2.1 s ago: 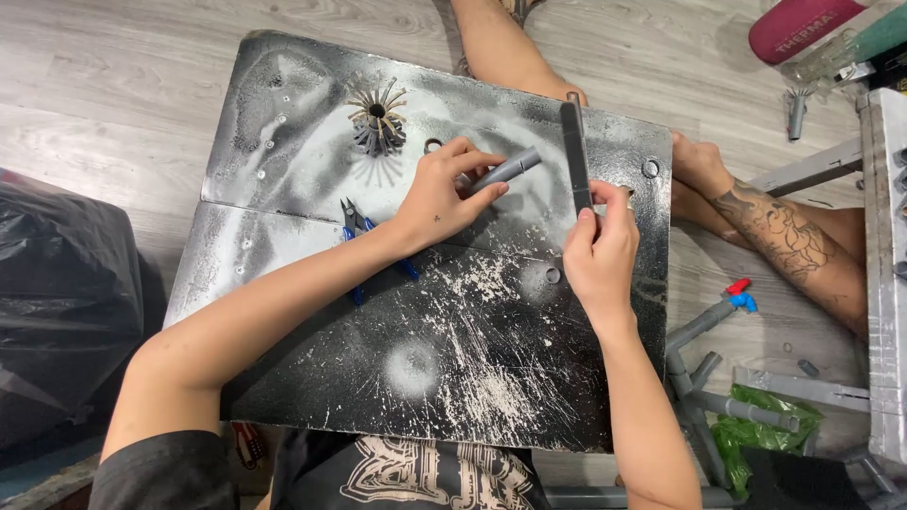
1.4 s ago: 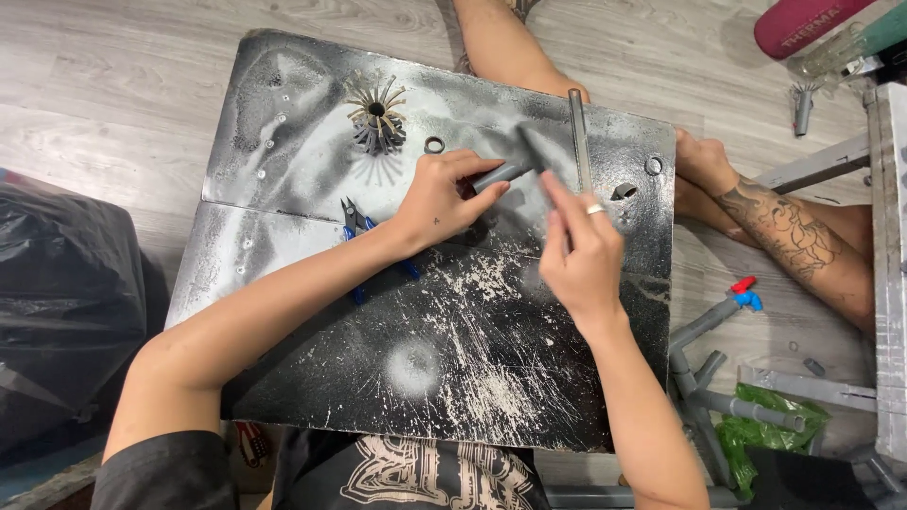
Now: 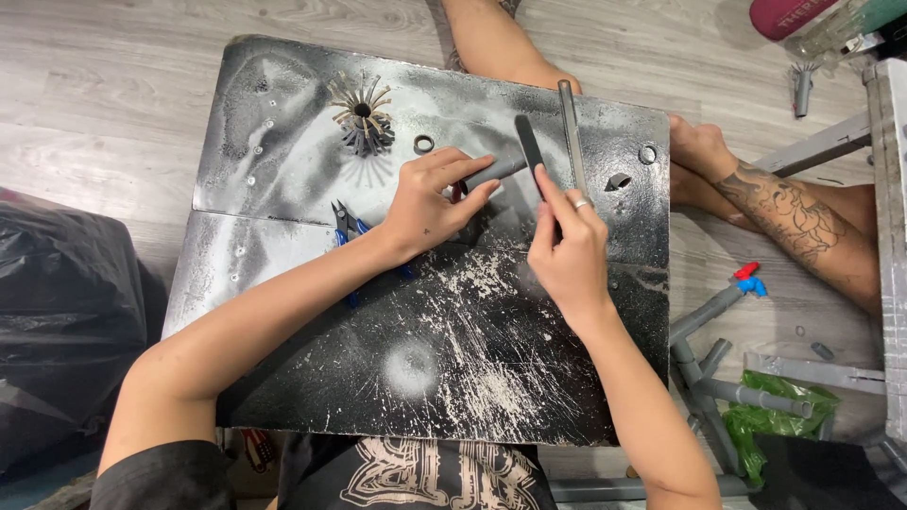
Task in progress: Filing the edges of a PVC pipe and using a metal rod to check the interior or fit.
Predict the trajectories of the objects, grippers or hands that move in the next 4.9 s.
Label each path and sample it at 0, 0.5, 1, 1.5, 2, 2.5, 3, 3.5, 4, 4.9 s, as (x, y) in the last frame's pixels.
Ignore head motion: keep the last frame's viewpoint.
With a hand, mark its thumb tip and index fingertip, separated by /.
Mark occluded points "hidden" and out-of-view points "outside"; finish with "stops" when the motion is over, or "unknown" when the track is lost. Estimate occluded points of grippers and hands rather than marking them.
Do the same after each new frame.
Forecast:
grey PVC pipe: (492, 171) (491, 169) (487, 164) (465, 148) (481, 149) (479, 147) (481, 147) (500, 162) (489, 178) (491, 158)
black nail file: (536, 164) (532, 165) (552, 177) (556, 201) (556, 201) (556, 201) (556, 201) (556, 201) (553, 207) (544, 206)
left hand: (492, 178)/(492, 156) (491, 172)/(490, 151) (486, 171)/(485, 150) (458, 155)/(480, 128) (473, 151)/(495, 130) (470, 149)/(493, 129) (471, 149)/(492, 129) (498, 169)/(515, 148) (493, 156)/(501, 141) (483, 161)/(498, 141)
right hand: (548, 202)/(536, 168) (534, 207)/(519, 174) (561, 201)/(556, 169) (737, 295)/(739, 289) (662, 384)/(664, 388) (662, 391)/(670, 396) (689, 432)/(699, 421) (761, 341)/(784, 320) (555, 225)/(559, 217) (595, 242)/(601, 230)

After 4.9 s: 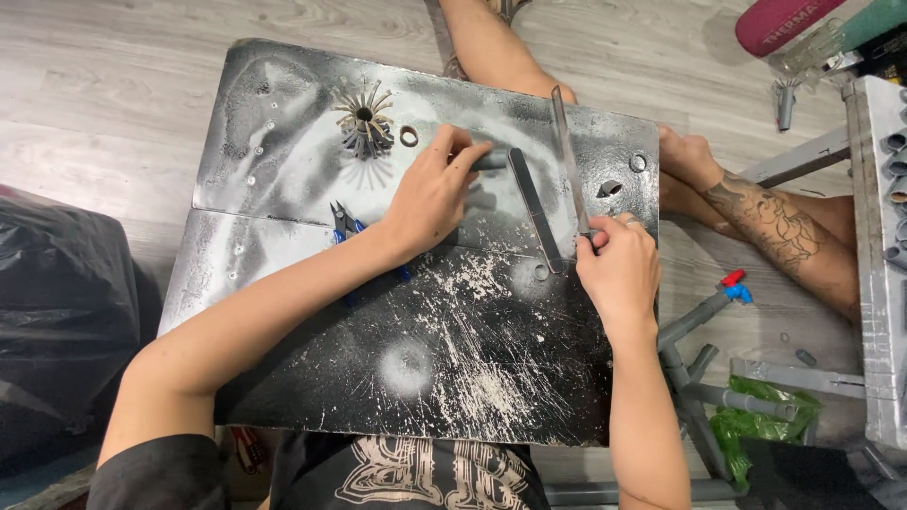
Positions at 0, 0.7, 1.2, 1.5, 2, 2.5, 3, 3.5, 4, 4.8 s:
grey PVC pipe: (482, 162) (459, 205) (484, 173) (441, 181) (486, 233) (572, 212) (491, 180) (571, 205) (465, 191) (569, 214)
black nail file: (534, 210) (450, 177) (435, 145) (435, 143) (502, 242) (560, 201) (569, 185) (578, 168) (499, 148) (573, 180)
metal saw blade with taped handle: (575, 191) (584, 191) (583, 188) (578, 193) (625, 174) (635, 166) (641, 165) (651, 164) (534, 186) (472, 210)
small PVC ring: (408, 136) (408, 136) (408, 136) (410, 136) (433, 98) (445, 91) stops
short angle-cut PVC piece: (609, 190) (609, 190) (609, 190) (609, 190) (609, 190) (609, 190) (609, 190) (609, 190) (609, 190) (660, 191)
left hand: (473, 164)/(488, 145) (448, 186)/(465, 186) (452, 174)/(460, 159) (414, 180)/(419, 164) (469, 213)/(494, 226) (558, 182)/(570, 202) (485, 150)/(481, 158) (577, 177)/(563, 178) (479, 153)/(502, 153) (580, 185)/(566, 189)
right hand: (585, 245)/(591, 233) (592, 239)/(596, 228) (588, 241)/(593, 231) (589, 243)/(593, 234) (631, 228)/(637, 219) (639, 224)/(645, 215) (646, 222)/(649, 214) (653, 221)/(657, 212) (554, 237)/(551, 222) (655, 203)/(667, 187)

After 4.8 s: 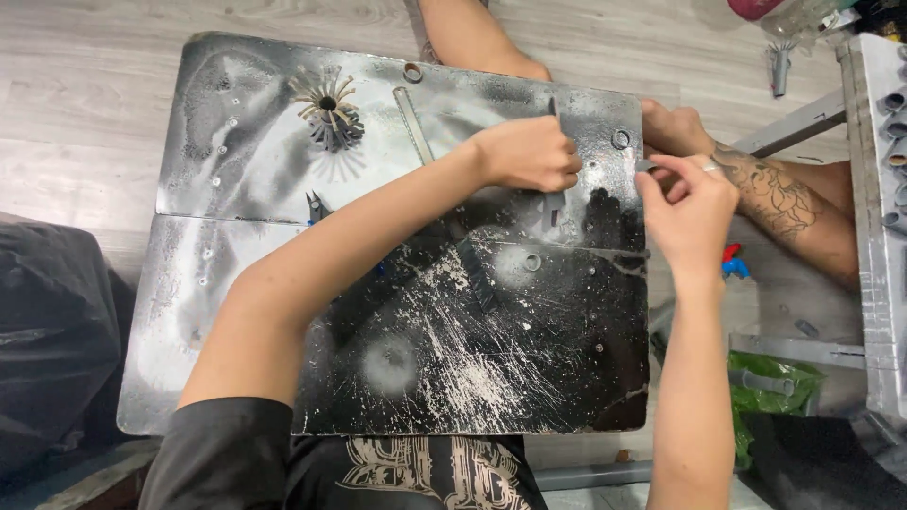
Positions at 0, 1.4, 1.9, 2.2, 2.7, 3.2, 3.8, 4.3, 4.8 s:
grey PVC pipe: (553, 194) (633, 226) (557, 183) (548, 157) (578, 155) (525, 124) (483, 105) (483, 136) (491, 164)
black nail file: (554, 159) (652, 197) (574, 156) (594, 160) stops
metal saw blade with taped handle: (441, 195) (441, 195) (441, 195) (441, 195) (441, 195) (441, 195) (441, 195) (547, 173) (524, 189)
short angle-cut PVC piece: (645, 166) (724, 148) (634, 163) (651, 176) (634, 185) (630, 187) stops
thin grey PVC ring: (621, 139) hidden (596, 154) (611, 153) stops
left hand: (563, 164)/(548, 168) (642, 212)/(633, 206) (562, 160)/(555, 160) (530, 149)/(532, 138) (565, 130)/(578, 123) (510, 128)/(504, 115) (479, 120)/(469, 92) (475, 138)/(472, 129) (487, 171)/(479, 159)
right hand: (640, 178)/(652, 160) (703, 138)/(704, 138) (605, 161)/(607, 158) (625, 166)/(639, 174) (640, 198)/(629, 179) (631, 196)/(629, 177) (478, 262)/(483, 245) (570, 215)/(575, 199) (535, 237)/(543, 232)

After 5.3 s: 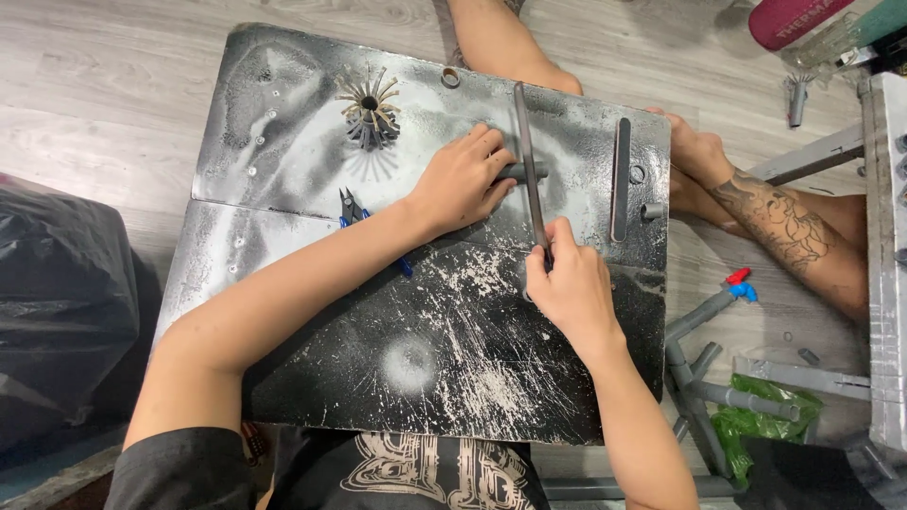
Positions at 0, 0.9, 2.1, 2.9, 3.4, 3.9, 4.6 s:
grey PVC pipe: (516, 170) (516, 173) (513, 164) (516, 167) (512, 160) (500, 137) (510, 153)
left hand: (512, 178)/(503, 166) (512, 178)/(501, 165) (512, 169)/(501, 157) (511, 175)/(502, 163) (511, 164)/(498, 150) (510, 146)/(481, 138) (516, 161)/(491, 157)
right hand: (543, 250)/(546, 244) (547, 243)/(551, 239) (552, 251)/(555, 249) (551, 248)/(554, 243) (547, 245)/(552, 241) (546, 239)/(553, 240) (552, 243)/(558, 259)

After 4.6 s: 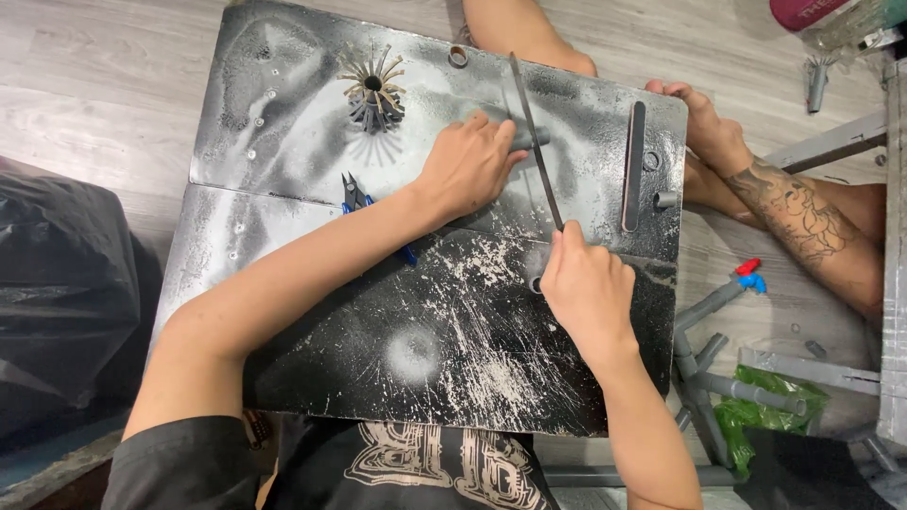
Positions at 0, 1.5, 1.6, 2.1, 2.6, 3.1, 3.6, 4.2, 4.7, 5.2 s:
grey PVC pipe: (519, 140) (536, 148) (541, 165) (536, 154) (540, 159) stops
metal saw blade with taped handle: (543, 170) (556, 173) (559, 166) (552, 160) (560, 173) (560, 188) (555, 169) (564, 208) (557, 177) (552, 163)
left hand: (526, 148)/(498, 144) (531, 158)/(508, 148) (537, 171)/(516, 160) (530, 163)/(508, 152) (536, 167)/(512, 156) (534, 166)/(513, 152) (535, 166)/(515, 160) stops
right hand: (560, 235)/(566, 251) (566, 242)/(570, 259) (568, 230)/(567, 249) (565, 224)/(561, 244) (572, 233)/(568, 254) (567, 245)/(577, 267) (563, 225)/(577, 245) (581, 267)/(594, 276) (566, 234)/(581, 256) (562, 217)/(576, 239)

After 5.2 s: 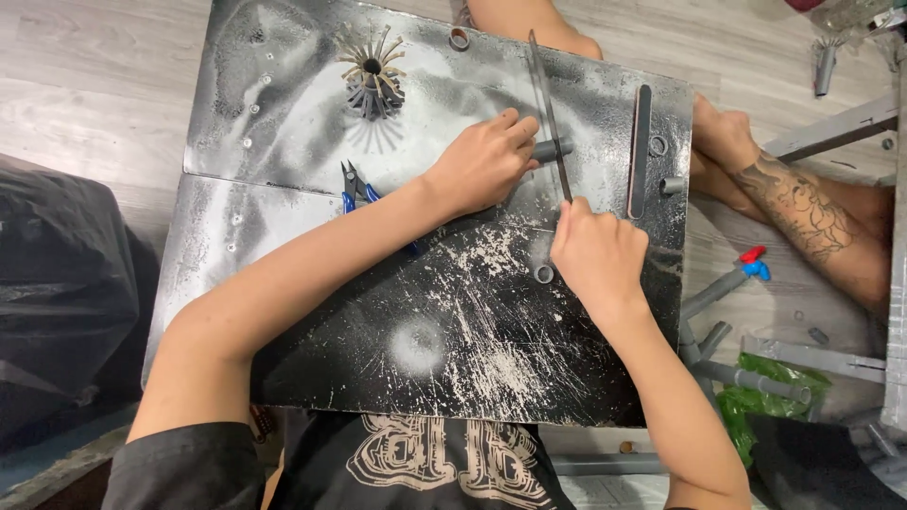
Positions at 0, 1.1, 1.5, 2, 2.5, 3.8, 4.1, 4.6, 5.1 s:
metal saw blade with taped handle: (557, 149) (559, 151) (559, 155) (560, 158) (563, 166) (560, 158) (563, 168) (560, 160) (559, 158)
right hand: (567, 205)/(581, 227) (568, 210)/(584, 226) (570, 214)/(585, 231) (571, 216)/(586, 233) (572, 218)/(583, 242) (569, 217)/(584, 233) (575, 229)/(591, 249) (568, 218)/(584, 236) (568, 221)/(582, 237)

